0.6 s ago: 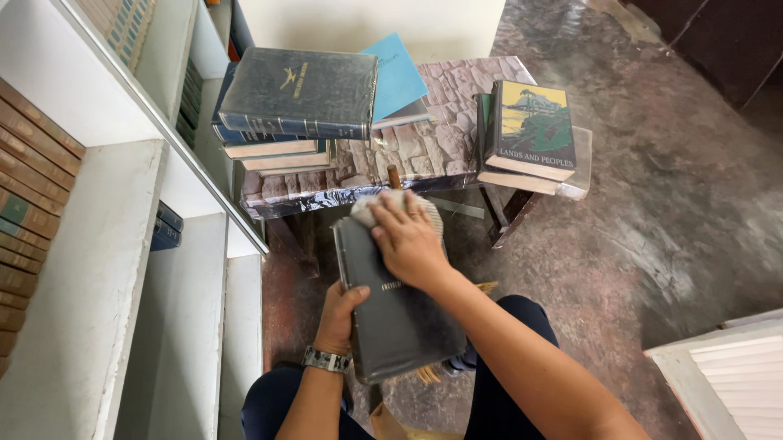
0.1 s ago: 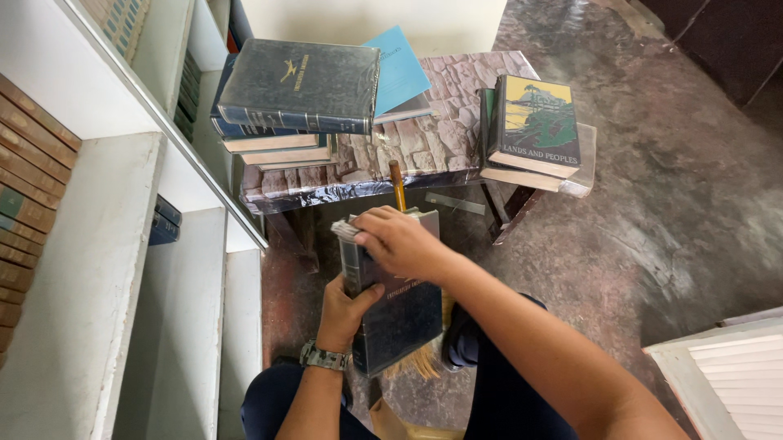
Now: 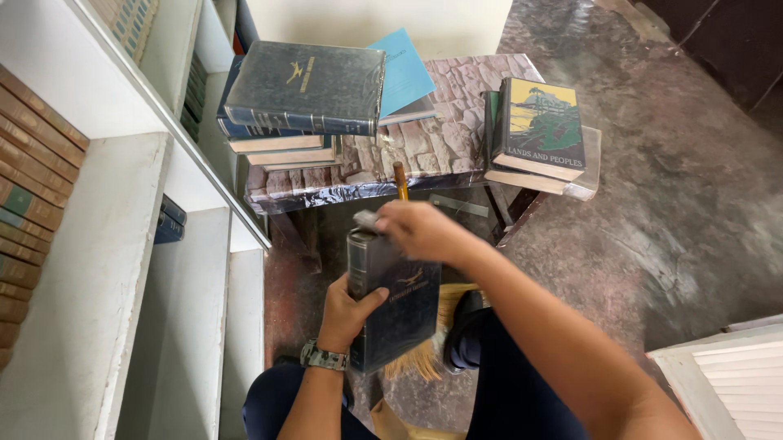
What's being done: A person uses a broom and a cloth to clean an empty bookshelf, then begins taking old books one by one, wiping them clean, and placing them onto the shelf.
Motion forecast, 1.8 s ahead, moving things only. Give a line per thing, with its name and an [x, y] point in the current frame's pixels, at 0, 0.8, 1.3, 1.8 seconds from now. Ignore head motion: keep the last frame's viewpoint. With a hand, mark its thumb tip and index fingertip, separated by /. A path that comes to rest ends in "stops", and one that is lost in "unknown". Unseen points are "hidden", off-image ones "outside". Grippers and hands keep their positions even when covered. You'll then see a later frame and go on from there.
dark hardcover book with gold emblem: [394, 297] [392, 286] [394, 288] [392, 276]
gray cleaning cloth: [368, 220] [406, 244] [389, 254] [468, 197]
left hand: [389, 296]/[381, 286] [397, 307]/[387, 292] [399, 309]/[391, 293] [370, 297]/[365, 278]
right hand: [383, 231]/[382, 237] [408, 249]/[407, 247] [389, 263]/[381, 258] [473, 203]/[465, 197]

